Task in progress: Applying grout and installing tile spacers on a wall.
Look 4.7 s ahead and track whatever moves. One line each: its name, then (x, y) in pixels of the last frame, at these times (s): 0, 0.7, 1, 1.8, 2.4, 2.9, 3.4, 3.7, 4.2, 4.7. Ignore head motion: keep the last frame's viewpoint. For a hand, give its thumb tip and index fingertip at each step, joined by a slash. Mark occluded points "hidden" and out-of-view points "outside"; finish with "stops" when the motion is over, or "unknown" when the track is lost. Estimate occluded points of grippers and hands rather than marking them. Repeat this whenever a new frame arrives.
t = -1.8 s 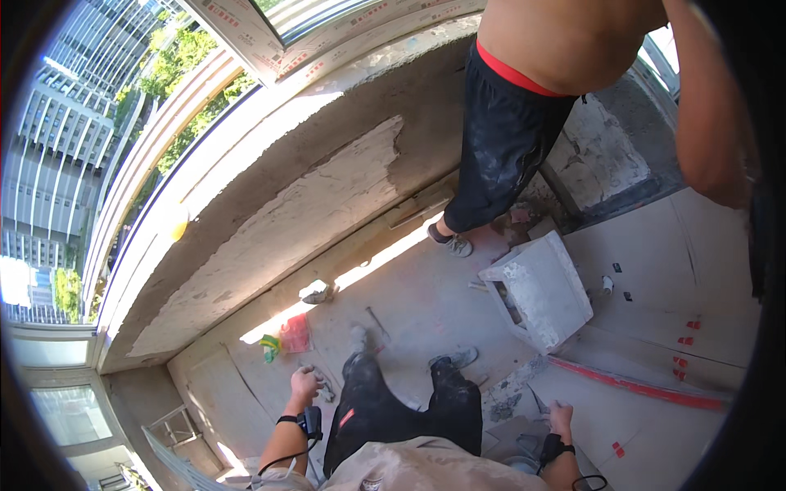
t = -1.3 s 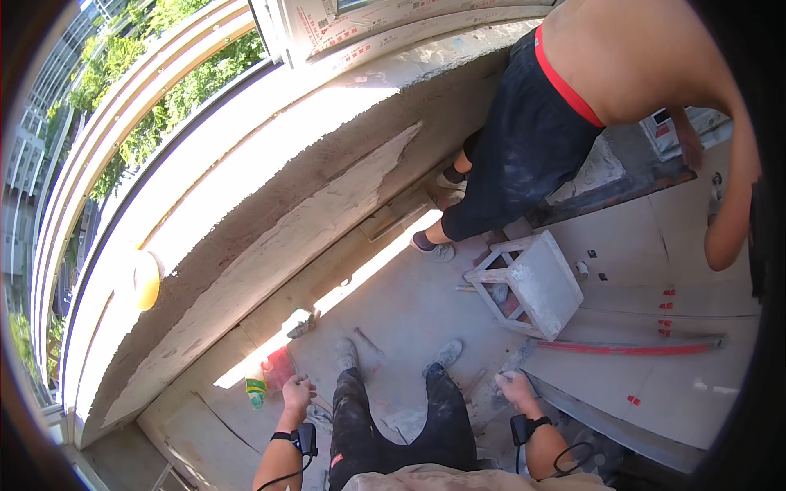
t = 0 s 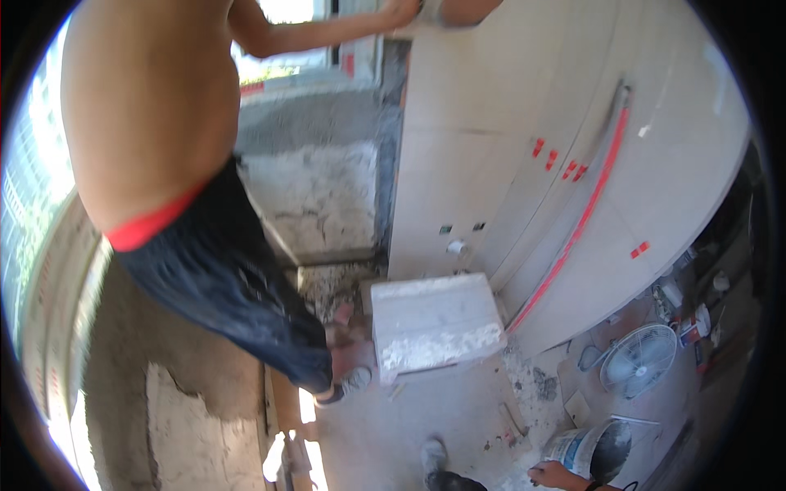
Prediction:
grey rubber tile float with handle: (285, 452) (636, 216) (651, 172) hidden hidden hidden hidden hidden hidden hidden
left hand: (261, 436)/(258, 433) (694, 244)/(671, 223) (647, 358)/(628, 346) outside unknown
right hand: (531, 469)/(530, 471) (624, 292)/(614, 305) (659, 250)/(654, 264) unknown

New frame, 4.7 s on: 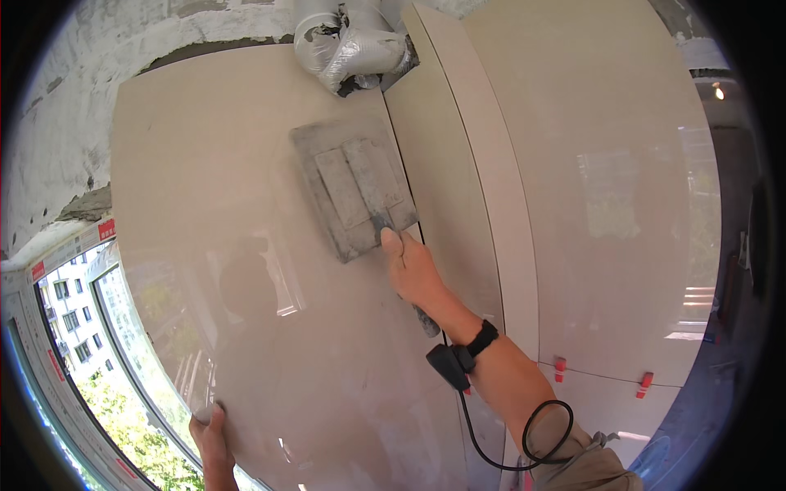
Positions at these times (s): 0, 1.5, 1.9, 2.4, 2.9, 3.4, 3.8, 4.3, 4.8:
grey rubber tile float with handle: (354, 189) (269, 369) (318, 336) (312, 331) (334, 280) (363, 234) (362, 196) (367, 181) (347, 179)
left hand: (217, 403)/(212, 396) (270, 477)/(263, 478) (274, 472)/(268, 472) (262, 468)/(255, 462) (226, 436)/(229, 437) (234, 432)/(232, 427) (236, 431)/(238, 434) (236, 428)/(241, 444) (236, 431)/(240, 453)
right hand: (387, 229)/(393, 244) (338, 413)/(354, 393) (363, 379)/(379, 372) (357, 380)/(375, 373) (370, 330)/(386, 330) (394, 280)/(407, 292) (385, 236)/(395, 252) (390, 215)/(397, 239) (375, 214)/(386, 235)

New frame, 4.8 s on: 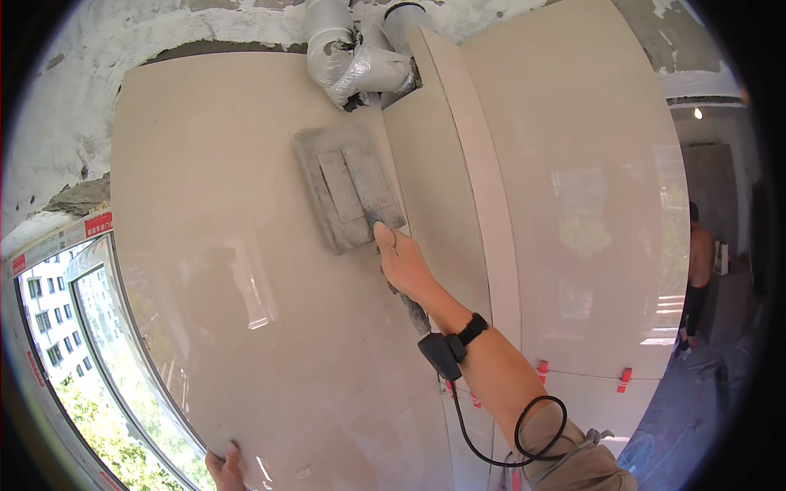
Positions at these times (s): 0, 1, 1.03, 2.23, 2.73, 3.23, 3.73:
grey rubber tile float with handle: (350, 190) (365, 179) (361, 184) (379, 171) (356, 184) (354, 190) (354, 205)
left hand: (229, 442)/(234, 465) (234, 440)/(239, 452) (234, 441)/(238, 451) (235, 445)/(236, 443) stops
right hand: (377, 225)/(383, 247) (387, 220)/(392, 236) (386, 220)/(391, 237) (393, 221)/(395, 236) (384, 221)/(392, 235) (379, 224)/(391, 240) (383, 240)/(394, 254)

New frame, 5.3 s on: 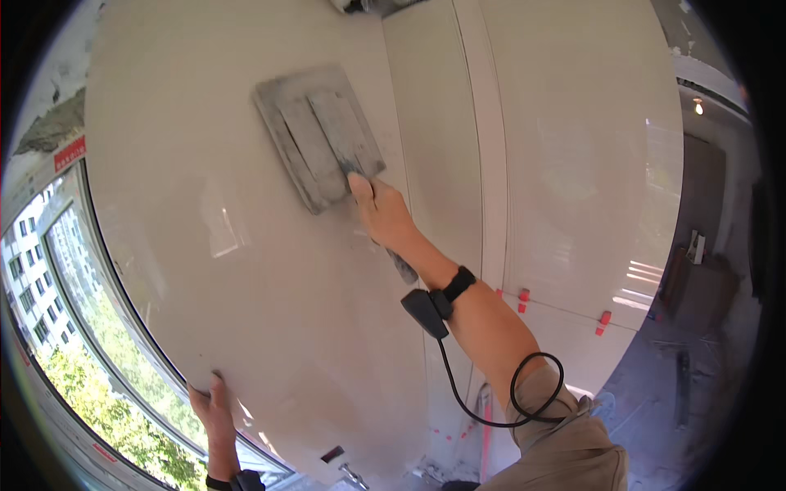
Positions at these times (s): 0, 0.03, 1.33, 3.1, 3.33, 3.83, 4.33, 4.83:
grey rubber tile float with handle: (319, 137) (314, 136) (331, 139) (334, 158) (332, 154) (322, 181) (335, 153) (278, 166)
left hand: (218, 369)/(208, 357) (216, 371)/(207, 359) (224, 377)/(212, 362) (214, 382)/(195, 358) (207, 383)/(194, 354) (205, 388)/(200, 358) (181, 366)/(188, 338) (191, 361)/(182, 333)
right hand: (360, 170)/(370, 191) (358, 171)/(369, 192) (360, 176)/(368, 194) (360, 213)/(359, 233) (358, 204)/(366, 218) (350, 227)/(361, 237) (357, 211)/(362, 225) (333, 216)/(347, 246)

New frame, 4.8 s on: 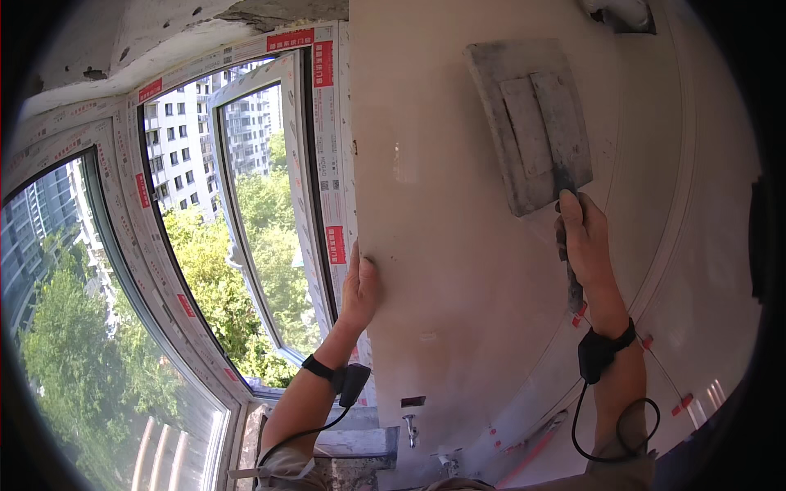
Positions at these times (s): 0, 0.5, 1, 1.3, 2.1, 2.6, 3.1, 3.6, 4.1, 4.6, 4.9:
grey rubber tile float with handle: (531, 126) (281, 152) (287, 274) (269, 317) (286, 295) (328, 271) (301, 276) (343, 272) (360, 284) (314, 292) (352, 287)
left hand: (367, 257)/(364, 231) (387, 277)/(375, 250) (305, 340)/(299, 318) (315, 353)/(282, 330) (305, 345)/(291, 314) (361, 313)/(328, 288) (351, 320)/(308, 296) (374, 325)/(330, 298) (382, 337)/(338, 309) (352, 338)/(312, 313) (377, 334)/(335, 313)
right hand: (566, 186)/(559, 217) (365, 181)/(429, 153) (353, 348)/(366, 328) (346, 381)/(347, 357) (390, 389)/(380, 372) (528, 283)/(538, 270) (492, 280)/(517, 248) (493, 286)/(518, 251) (488, 290)/(511, 263) (488, 296)/(513, 269) (492, 294)/(521, 260)

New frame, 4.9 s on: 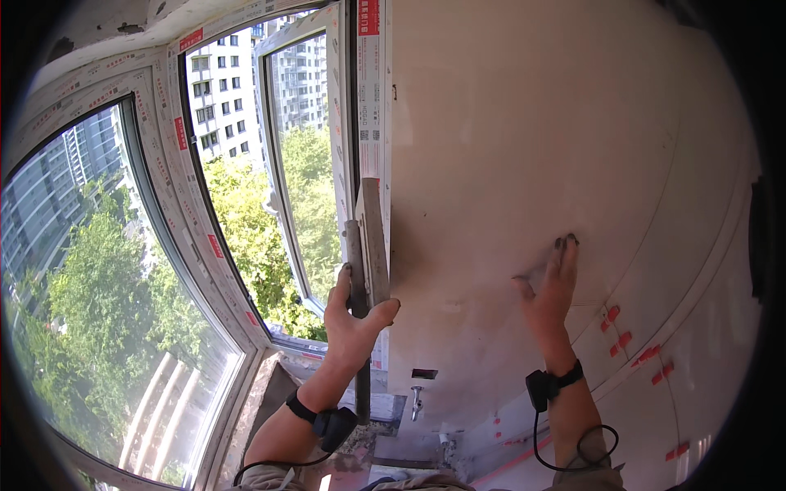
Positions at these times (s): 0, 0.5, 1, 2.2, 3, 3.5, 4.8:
grey rubber tile float with handle: (372, 245) (345, 239) (374, 232) (568, 235) (548, 204) (510, 182) (560, 191)
left hand: (389, 299)/(352, 271) (378, 294)/(354, 265) (392, 290)/(351, 256) (419, 288)/(392, 251) (395, 300)/(390, 301) (391, 297)/(380, 306) (372, 290)/(366, 287)
right hand: (522, 277)/(558, 245) (519, 283)/(551, 257) (516, 282)/(552, 252) (537, 314)/(525, 316) (558, 267)/(539, 286) (523, 254)/(522, 261) (566, 262)/(550, 273)

